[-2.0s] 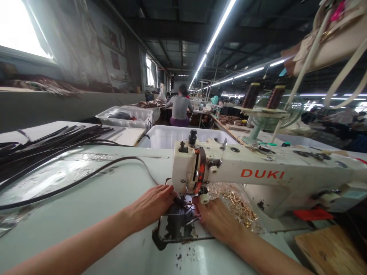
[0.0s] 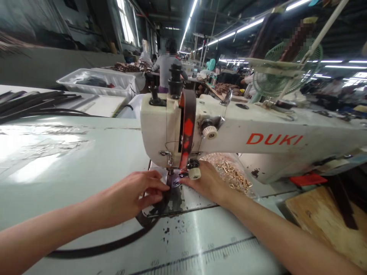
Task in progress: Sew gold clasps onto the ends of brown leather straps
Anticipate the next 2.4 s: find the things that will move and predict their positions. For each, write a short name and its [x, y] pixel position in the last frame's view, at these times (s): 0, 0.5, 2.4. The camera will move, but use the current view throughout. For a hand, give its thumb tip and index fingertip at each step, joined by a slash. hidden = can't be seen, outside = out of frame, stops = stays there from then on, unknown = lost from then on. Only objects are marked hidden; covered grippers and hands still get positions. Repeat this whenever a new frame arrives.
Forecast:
brown leather strap with gold clasp: [109, 247] [175, 217] [171, 200]
left hand: [162, 192]/[171, 192] [173, 223]/[178, 195] [174, 226]/[181, 196]
right hand: [181, 180]/[184, 173] [181, 192]/[185, 177] [183, 199]/[184, 212]

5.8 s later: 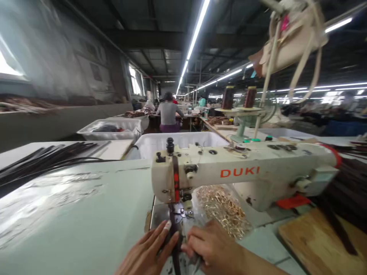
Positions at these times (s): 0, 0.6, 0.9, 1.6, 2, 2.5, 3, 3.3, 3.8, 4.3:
brown leather strap with gold clasp: [174, 241] [172, 234] [171, 235] [171, 234] [170, 235] [172, 236] [172, 234] [173, 234] [173, 230] hidden
left hand: [157, 258]/[176, 238] [164, 271]/[180, 240] outside/[180, 238] outside/[180, 239] outside/[180, 238] outside/[176, 241] outside/[174, 242] outside/[172, 243] outside/[175, 238] unknown

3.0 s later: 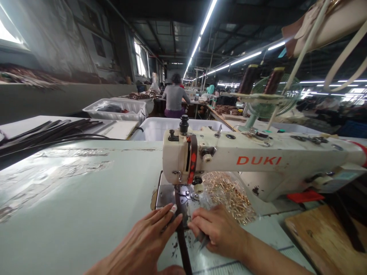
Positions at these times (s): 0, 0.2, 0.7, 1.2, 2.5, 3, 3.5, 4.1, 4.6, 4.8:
brown leather strap with gold clasp: [179, 212] [179, 212] [178, 209] hidden [167, 187] [155, 166] [155, 219] [178, 204] [179, 224] [179, 233]
left hand: [181, 270]/[181, 219] [180, 272]/[179, 219] [176, 249]/[181, 216] unknown

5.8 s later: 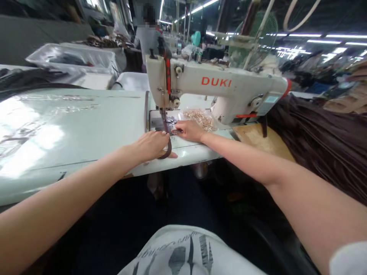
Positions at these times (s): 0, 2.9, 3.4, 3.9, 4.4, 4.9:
brown leather strap with gold clasp: [169, 144] hidden hidden hidden [168, 135] [167, 133]
metal thread snips: [177, 131] [179, 139] [179, 138] [180, 137] [179, 134] [179, 132]

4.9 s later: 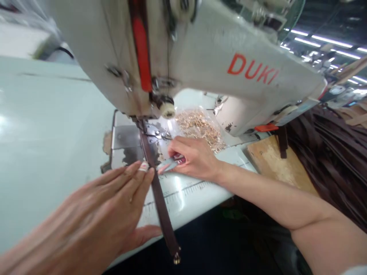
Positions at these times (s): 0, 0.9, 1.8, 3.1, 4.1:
brown leather strap with gold clasp: [151, 161] [148, 151] [144, 135] [88, 109] [51, 159]
metal thread snips: [174, 163] [174, 165] [174, 166] [170, 169] [92, 235]
right hand: [160, 170]/[175, 158] [159, 173]/[175, 161] [162, 168]/[174, 162] [154, 184]/[171, 167] [63, 250]/[45, 254]

